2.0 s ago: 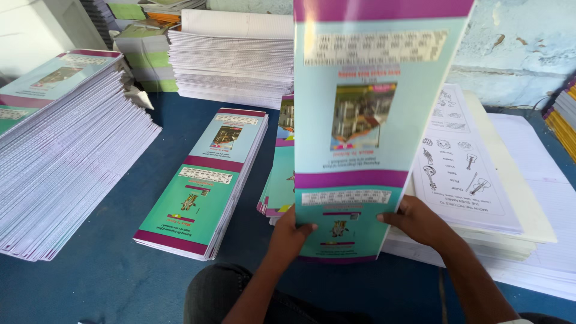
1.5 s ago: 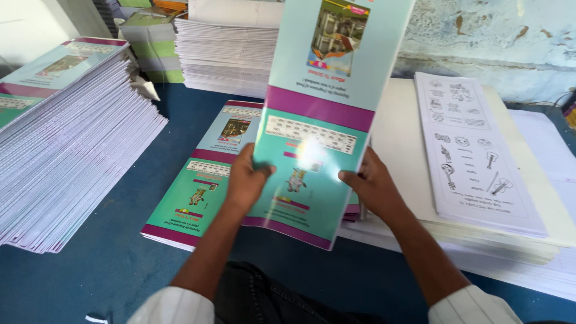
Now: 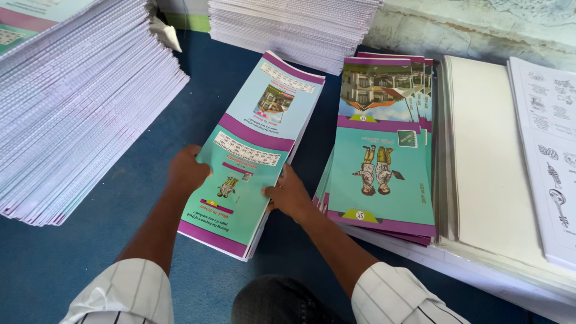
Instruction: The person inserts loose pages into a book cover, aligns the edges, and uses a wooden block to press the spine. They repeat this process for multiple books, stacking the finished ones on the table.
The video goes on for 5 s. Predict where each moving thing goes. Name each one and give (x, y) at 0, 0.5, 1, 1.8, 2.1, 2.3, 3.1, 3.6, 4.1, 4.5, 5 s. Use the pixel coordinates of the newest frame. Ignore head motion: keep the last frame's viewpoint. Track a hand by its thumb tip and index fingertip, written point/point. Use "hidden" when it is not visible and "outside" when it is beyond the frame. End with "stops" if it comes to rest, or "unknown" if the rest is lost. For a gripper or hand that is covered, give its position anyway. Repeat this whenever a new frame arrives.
teal and purple folded book cover: (383, 140) (383, 140) (383, 140) (383, 140) (383, 140) (395, 150) (400, 153) (410, 157) stops
left hand: (209, 172)/(203, 153) (211, 174)/(204, 154) (209, 172)/(200, 153) (277, 163)/(271, 142) (324, 184)/(319, 171) (337, 200)/(328, 186) (322, 202)/(325, 191) (330, 204)/(334, 195) (350, 194)/(355, 188) (367, 202)/(364, 184) (369, 205)/(368, 192)
right hand: (262, 190)/(275, 163) (268, 193)/(280, 176) (263, 193)/(291, 176) (301, 183)/(329, 147) (348, 190)/(364, 163) (367, 207)/(385, 204) (363, 248)/(386, 203) (386, 210)/(385, 210) (378, 210)/(379, 202) (376, 217)/(375, 199) (382, 213)/(380, 194)

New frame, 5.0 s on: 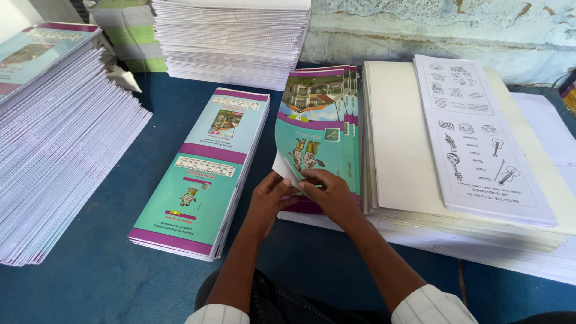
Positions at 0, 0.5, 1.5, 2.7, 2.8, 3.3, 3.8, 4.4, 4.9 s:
teal and purple folded book cover: (312, 135) (307, 135) (327, 135) (311, 136) stops
white illustrated loose pages: (472, 131) (472, 131) (472, 131) (472, 131) (472, 131) (472, 131) (468, 130) (456, 133) (453, 137)
left hand: (289, 180)/(293, 172) (277, 180)/(282, 180) (297, 188)/(303, 192) (297, 190)/(302, 197) stops
right hand: (302, 185)/(302, 171) (318, 171)/(334, 135) (371, 190)/(402, 159) (413, 187)/(425, 168) (421, 179)/(431, 161) (429, 179)/(447, 170) (436, 172)/(444, 168) (440, 175)/(450, 178) (466, 186)/(505, 191)

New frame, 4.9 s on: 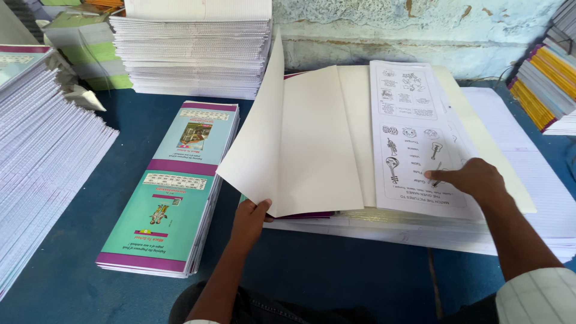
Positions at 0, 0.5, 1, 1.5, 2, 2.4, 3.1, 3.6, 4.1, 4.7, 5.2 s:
teal and purple folded book cover: (283, 144) (284, 143) (285, 144) (285, 145) (283, 145) (280, 143) (270, 146) (266, 148) (308, 136) (310, 134) (310, 132)
white illustrated loose pages: (417, 133) (417, 134) (419, 134) (415, 132) (384, 133) (353, 133) (315, 135) (303, 138) (338, 200) hidden hidden
left hand: (268, 199)/(274, 204) (267, 199)/(273, 203) (268, 200)/(273, 206) (268, 201)/(273, 207) (269, 201)/(274, 204) (268, 199)/(273, 204) (263, 195)/(272, 204) (263, 195)/(272, 204) (272, 220)/(281, 199) stops
right hand: (427, 180)/(462, 181) (432, 182)/(464, 183) (435, 178)/(458, 181) (446, 162)/(451, 160) (413, 159)/(413, 149) (380, 157)/(380, 144) (342, 152)/(341, 142) (329, 154)/(329, 144) (331, 152)/(333, 146) (347, 130)/(342, 160) (332, 151)/(336, 151)

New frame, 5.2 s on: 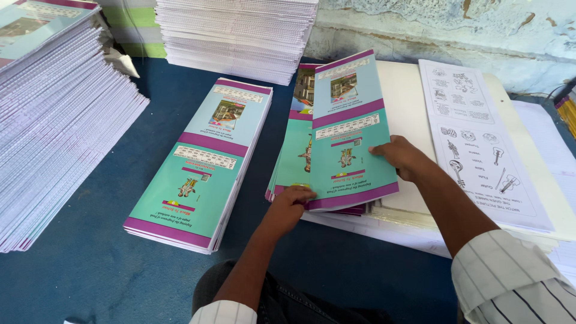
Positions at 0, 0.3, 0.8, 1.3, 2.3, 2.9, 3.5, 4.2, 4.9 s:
teal and purple folded book cover: (352, 126) (347, 121) (346, 124) (354, 126) (354, 121) (383, 166) (397, 164) (394, 161) (388, 162)
left hand: (301, 209)/(315, 195) (301, 199)/(309, 183) (303, 199)/(317, 183) (310, 194)/(313, 187) (323, 141)/(322, 131) (345, 187)/(346, 173) (353, 198)/(350, 179) (360, 201)/(359, 192) (343, 220)/(341, 207)
right hand: (371, 148)/(373, 149) (365, 141)/(367, 129) (359, 141)/(366, 126) (369, 143)/(364, 124) (403, 197)/(401, 178) (422, 185)/(423, 163) (426, 186)/(431, 160) (429, 184)/(429, 165) (414, 202)/(413, 191)

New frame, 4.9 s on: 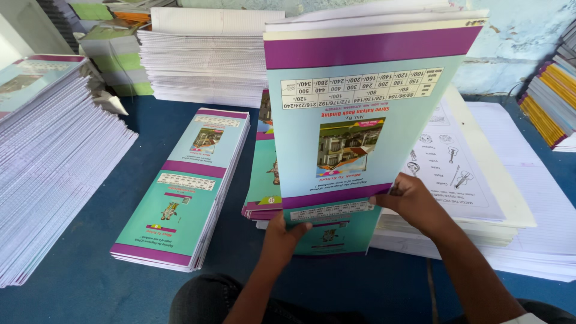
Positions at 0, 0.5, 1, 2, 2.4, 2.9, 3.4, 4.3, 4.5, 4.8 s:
teal and purple folded book cover: (346, 167) (350, 168) (348, 167) (276, 121) (230, 128) (188, 150) (187, 173) (191, 176) (191, 176) (186, 174)
left hand: (310, 224)/(309, 212) (311, 223)/(311, 213) (311, 221)/(311, 213) (249, 157)/(240, 135) (205, 152)/(198, 129) (161, 166)/(155, 148) (165, 186)/(159, 169) (167, 188)/(154, 175) (165, 189)/(157, 178) (170, 185)/(163, 167)
right hand: (372, 201)/(372, 191) (373, 210)/(367, 202) (373, 209)/(368, 202) (306, 157)/(307, 139) (256, 153)/(258, 138) (210, 173)/(216, 157) (206, 193)/(212, 177) (212, 198)/(228, 182) (210, 199)/(224, 186) (213, 190)/(218, 177)

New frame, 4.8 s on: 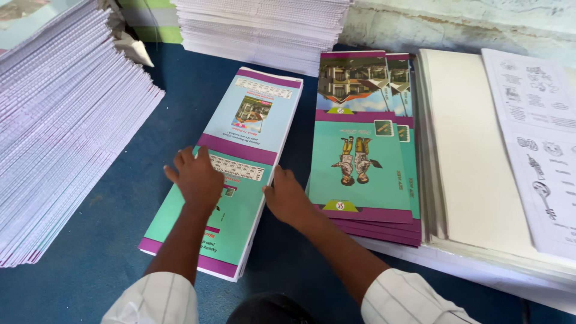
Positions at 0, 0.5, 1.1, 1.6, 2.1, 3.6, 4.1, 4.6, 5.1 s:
teal and purple folded book cover: (357, 132) (357, 132) (366, 142) (367, 146) (380, 150) (400, 148) (395, 147) (393, 148) (388, 148)
left hand: (211, 173)/(204, 149) (302, 181)/(298, 163) (328, 205)/(315, 193) (332, 197)/(326, 182) (349, 195)/(346, 171) (365, 214)/(360, 237) (355, 211)/(352, 206) (374, 228)/(367, 221) (373, 233)/(367, 223)
right hand: (267, 189)/(273, 172) (341, 185)/(339, 167) (362, 219)/(371, 200) (361, 217)/(371, 200) (372, 216)/(372, 205) (475, 235)/(461, 240) (478, 244)/(451, 249) (471, 244)/(445, 252) (505, 245)/(511, 266)

